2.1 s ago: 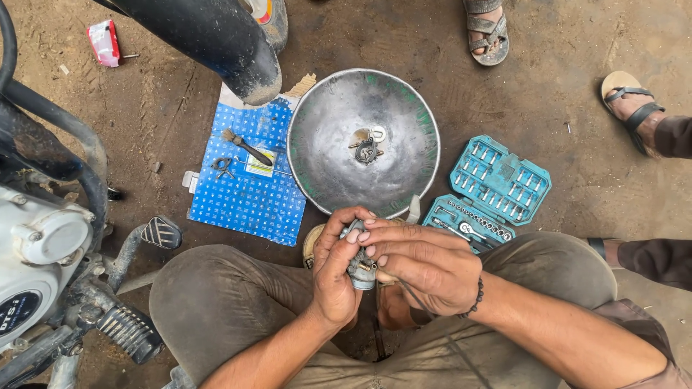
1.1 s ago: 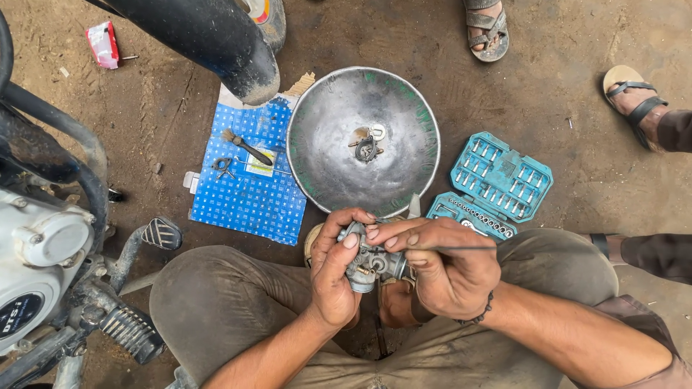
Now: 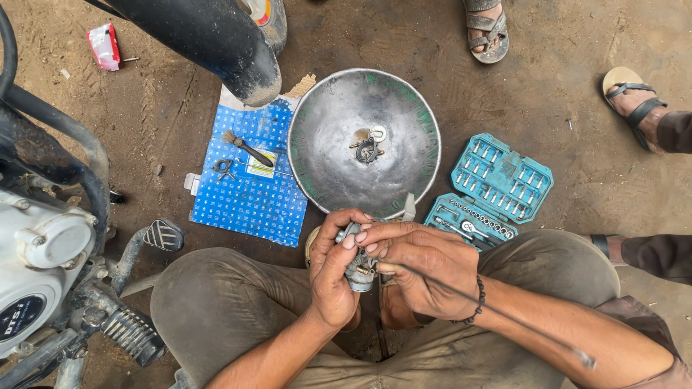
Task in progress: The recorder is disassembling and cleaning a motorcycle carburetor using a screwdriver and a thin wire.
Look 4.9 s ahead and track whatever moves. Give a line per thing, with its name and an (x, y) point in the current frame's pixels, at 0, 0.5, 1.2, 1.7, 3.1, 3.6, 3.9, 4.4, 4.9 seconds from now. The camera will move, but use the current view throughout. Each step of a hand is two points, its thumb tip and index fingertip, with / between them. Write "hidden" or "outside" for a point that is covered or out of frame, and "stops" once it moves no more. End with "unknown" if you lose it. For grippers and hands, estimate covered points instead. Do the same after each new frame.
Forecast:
long thin metal rod with hooked end: (483, 306) (463, 308) (450, 327) (422, 336) (491, 312) (475, 315) (492, 296) (536, 293) (530, 315)
right hand: (378, 264)/(382, 252) (387, 275)/(393, 268) (372, 268)/(378, 258) (387, 286)/(379, 268) (382, 272)/(392, 256) (378, 276)/(384, 260) (386, 271)/(397, 256) (406, 270)/(417, 258) (397, 276)/(407, 274)

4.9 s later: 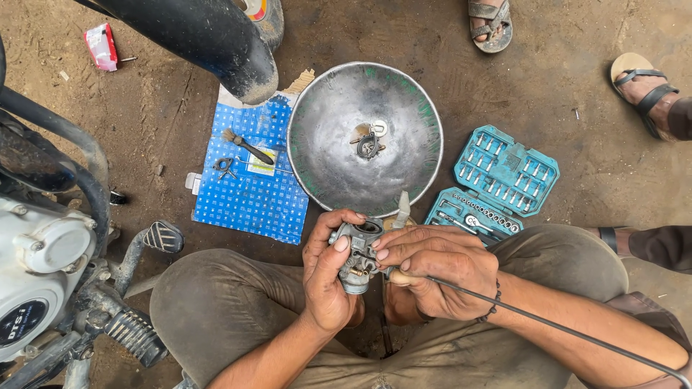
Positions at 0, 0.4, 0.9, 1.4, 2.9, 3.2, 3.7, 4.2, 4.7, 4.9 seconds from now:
long thin metal rod with hooked end: (530, 316) (500, 317) (461, 327) (437, 338) (481, 328) (470, 331) (504, 288) (511, 296) (525, 253) (529, 243)
right hand: (394, 275)/(404, 274) (380, 275)/(392, 267) (376, 273)/(384, 259) (383, 288)/(395, 273) (390, 280)/(403, 269) (388, 280)/(395, 268) (393, 261)/(401, 247) (391, 269)/(403, 264) (405, 260)/(413, 251) (405, 259)/(413, 255)

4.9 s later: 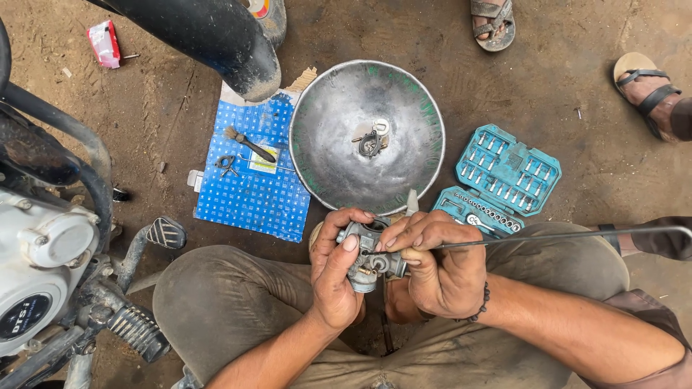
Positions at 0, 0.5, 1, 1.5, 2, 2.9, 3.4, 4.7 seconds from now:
grey metal carburetor body: (368, 257) (362, 237) (345, 230) (284, 207) (283, 200) (147, 252) (203, 258) (314, 197)
long thin metal rod with hooked end: (530, 239) (454, 155) (442, 139) (386, 106) (371, 93) (449, 161) hidden hidden
left hand: (350, 242)/(364, 219) (352, 228)/(352, 211) (317, 216)/(327, 206) (233, 187)/(260, 178) (237, 178)/(267, 168) (54, 249)/(118, 230) (165, 246)/(181, 220) (266, 174)/(320, 176)
right hand: (406, 256)/(414, 251) (407, 197)/(410, 186) (417, 161)/(414, 157) (367, 122)/(370, 124) (359, 111)/(363, 108) (458, 188)/(460, 189) (306, 209)/(307, 202) (334, 243)/(297, 162)

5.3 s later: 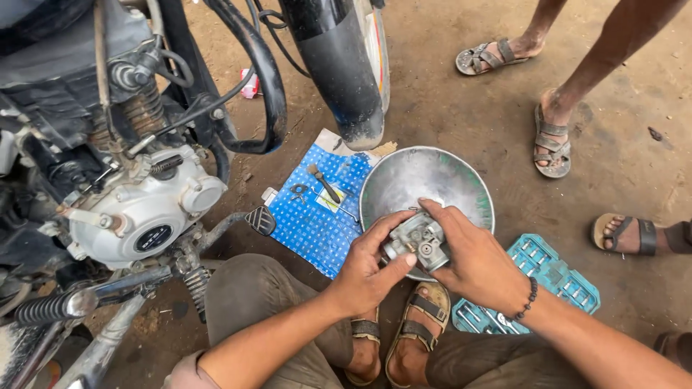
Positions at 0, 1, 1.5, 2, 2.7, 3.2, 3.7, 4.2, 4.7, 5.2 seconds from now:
grey metal carburetor body: (417, 240) (365, 179) hidden hidden (393, 230) (398, 237) (386, 232) (362, 226) (371, 228) (381, 236)
long thin metal rod with hooked end: hidden hidden hidden hidden (491, 266) (482, 293) (481, 276) (465, 303) (466, 290) (429, 303)
left hand: (413, 262)/(414, 214) (361, 184)/(343, 172) unknown
right hand: (431, 271)/(419, 198) (395, 199)/(385, 181) unknown

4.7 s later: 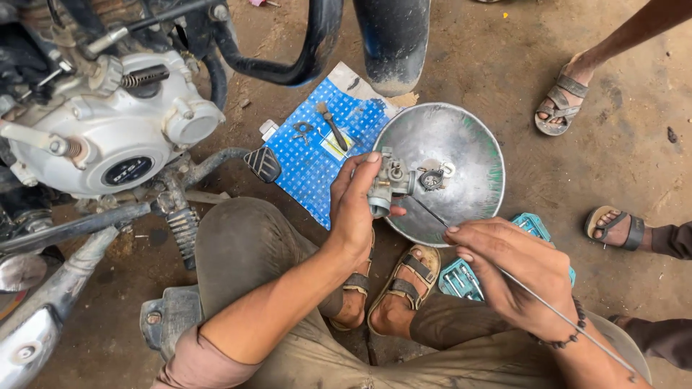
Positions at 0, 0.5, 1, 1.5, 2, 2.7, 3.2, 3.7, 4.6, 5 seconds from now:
grey metal carburetor body: (389, 182) (399, 194) (397, 189) (392, 192) (420, 217) (421, 219) (423, 226) (419, 236) stops
long thin metal rod with hooked end: (514, 280) (456, 286) (490, 286) (540, 299) (527, 305) (548, 315) (578, 303) (569, 326) (518, 324) (548, 331)
left hand: (371, 159)/(381, 159) (383, 165)/(395, 176) (385, 166)/(387, 168) (373, 166)/(387, 163) (403, 198)/(423, 186) (389, 182)/(425, 192) (413, 217)/(428, 198) (430, 251)/(431, 209) (427, 242)/(425, 205) (429, 248)/(428, 206)
right hand: (460, 251)/(451, 230) (428, 260)/(413, 222) (444, 255)/(437, 236) (475, 266)/(467, 247) (461, 267)/(453, 246) (475, 262)/(466, 246) (525, 277)/(513, 257) (485, 283)/(489, 265) (468, 283)/(476, 264) (475, 273)/(476, 259)

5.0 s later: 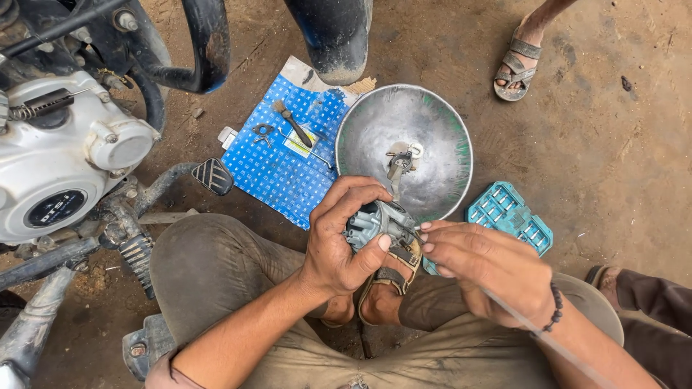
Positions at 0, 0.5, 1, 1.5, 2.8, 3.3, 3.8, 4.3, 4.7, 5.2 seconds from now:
grey metal carburetor body: (379, 227) (379, 227) (381, 227) (381, 228) (382, 233) (385, 233) (384, 232) (380, 221) (376, 219) (370, 216)
long thin metal rod with hooked end: (508, 309) (547, 281) (547, 282) (549, 243) (556, 246) (566, 220) (551, 251) (479, 238) (420, 231) (481, 268)
left hand: (388, 239)/(384, 196) (387, 240)/(386, 196) (392, 241)/(388, 198) (392, 246)/(389, 199) (392, 250)/(392, 205) (391, 252)/(393, 204) (390, 253)/(393, 205) (374, 220)/(381, 191) (392, 232)/(374, 186) (370, 221)/(369, 185)
right hand: (436, 259)/(433, 245) (466, 245)/(457, 235) (453, 243)/(447, 234) (486, 238)/(471, 238) (475, 243)/(460, 241) (487, 236)/(467, 240) (468, 240)/(449, 240) (451, 235)/(454, 226) (400, 238)/(411, 225) (435, 254)/(438, 234)

